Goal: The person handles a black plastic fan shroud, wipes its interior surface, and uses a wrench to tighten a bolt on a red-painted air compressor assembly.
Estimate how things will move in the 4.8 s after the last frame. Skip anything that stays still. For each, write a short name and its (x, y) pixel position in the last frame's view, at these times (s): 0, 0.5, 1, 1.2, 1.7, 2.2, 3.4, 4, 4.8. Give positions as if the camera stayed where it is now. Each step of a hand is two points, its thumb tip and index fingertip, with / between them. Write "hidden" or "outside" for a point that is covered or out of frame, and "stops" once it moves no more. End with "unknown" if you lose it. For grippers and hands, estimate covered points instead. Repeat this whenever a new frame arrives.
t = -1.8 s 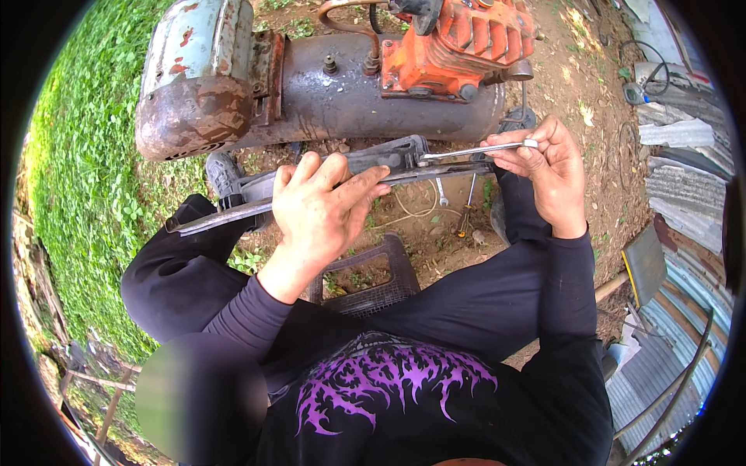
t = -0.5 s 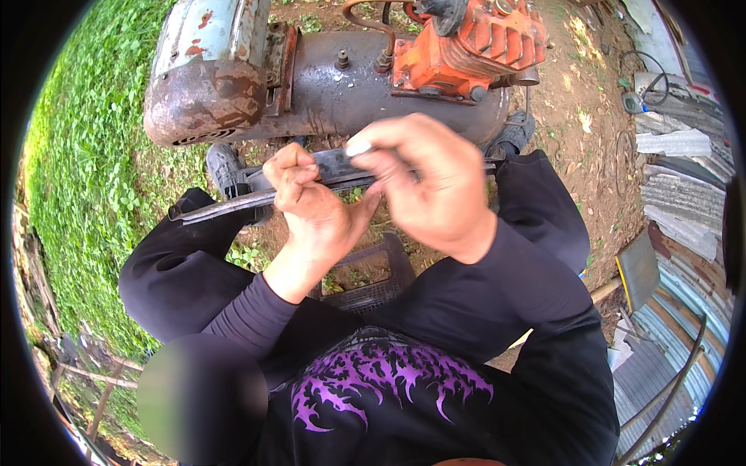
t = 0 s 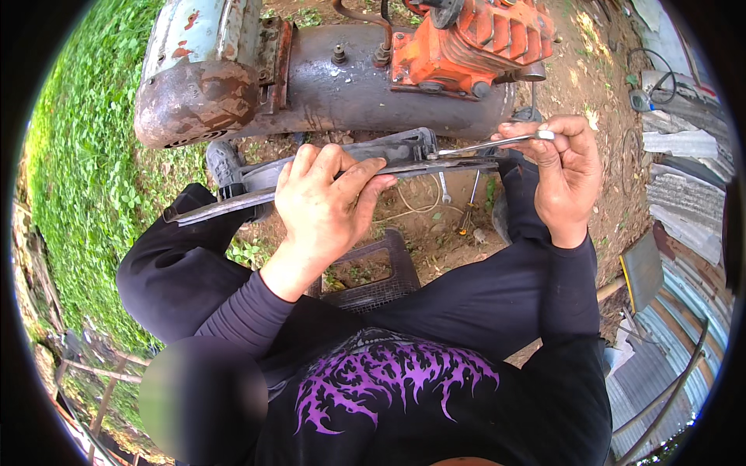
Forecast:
silver wrench: (492, 144) (490, 147) (490, 145) (489, 148) (494, 136) (499, 123) (471, 141) (425, 126) (492, 135)
left hand: (384, 182)/(379, 161) (384, 183)/(381, 161) (385, 182)/(380, 160) (385, 183)/(380, 163) (346, 174)/(298, 168) (385, 184)/(364, 169) (376, 180)/(343, 152) (375, 181)/(330, 135) (380, 175)/(354, 162)
right hand: (539, 134)/(543, 129) (533, 141)/(535, 137) (534, 139)/(543, 137) (531, 143)/(541, 138) (333, 184)/(335, 173) (538, 114)/(541, 107) (490, 134)/(488, 130) (454, 120)/(452, 117) (537, 123)/(541, 126)

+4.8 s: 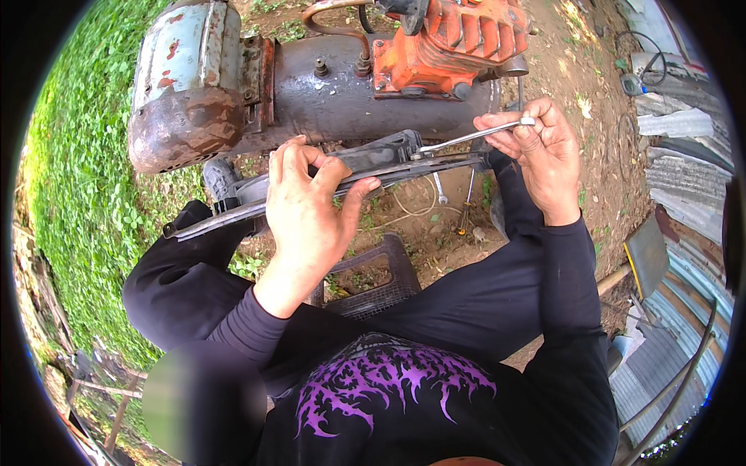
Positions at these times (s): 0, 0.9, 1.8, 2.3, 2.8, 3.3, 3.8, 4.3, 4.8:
silver wrench: (476, 135) hidden (478, 137) (382, 144) (407, 114) (479, 137) (460, 141) (472, 134) (482, 128)
left hand: (367, 184)/(341, 174) (331, 179)/(260, 154) (364, 184)/(349, 170) (357, 182)/(303, 149) (358, 190)/(328, 160) (365, 185)/(340, 177) (362, 188)/(331, 169) (331, 186)/(254, 154) (358, 193)/(349, 179)
right hand: (521, 119)/(525, 121) (318, 189)/(324, 185) (520, 125)/(524, 120) (382, 149)/(389, 151) (431, 100)/(427, 91) (528, 119)/(520, 115) (488, 125)/(483, 119) (317, 196)/(316, 185) (526, 100)/(526, 87)

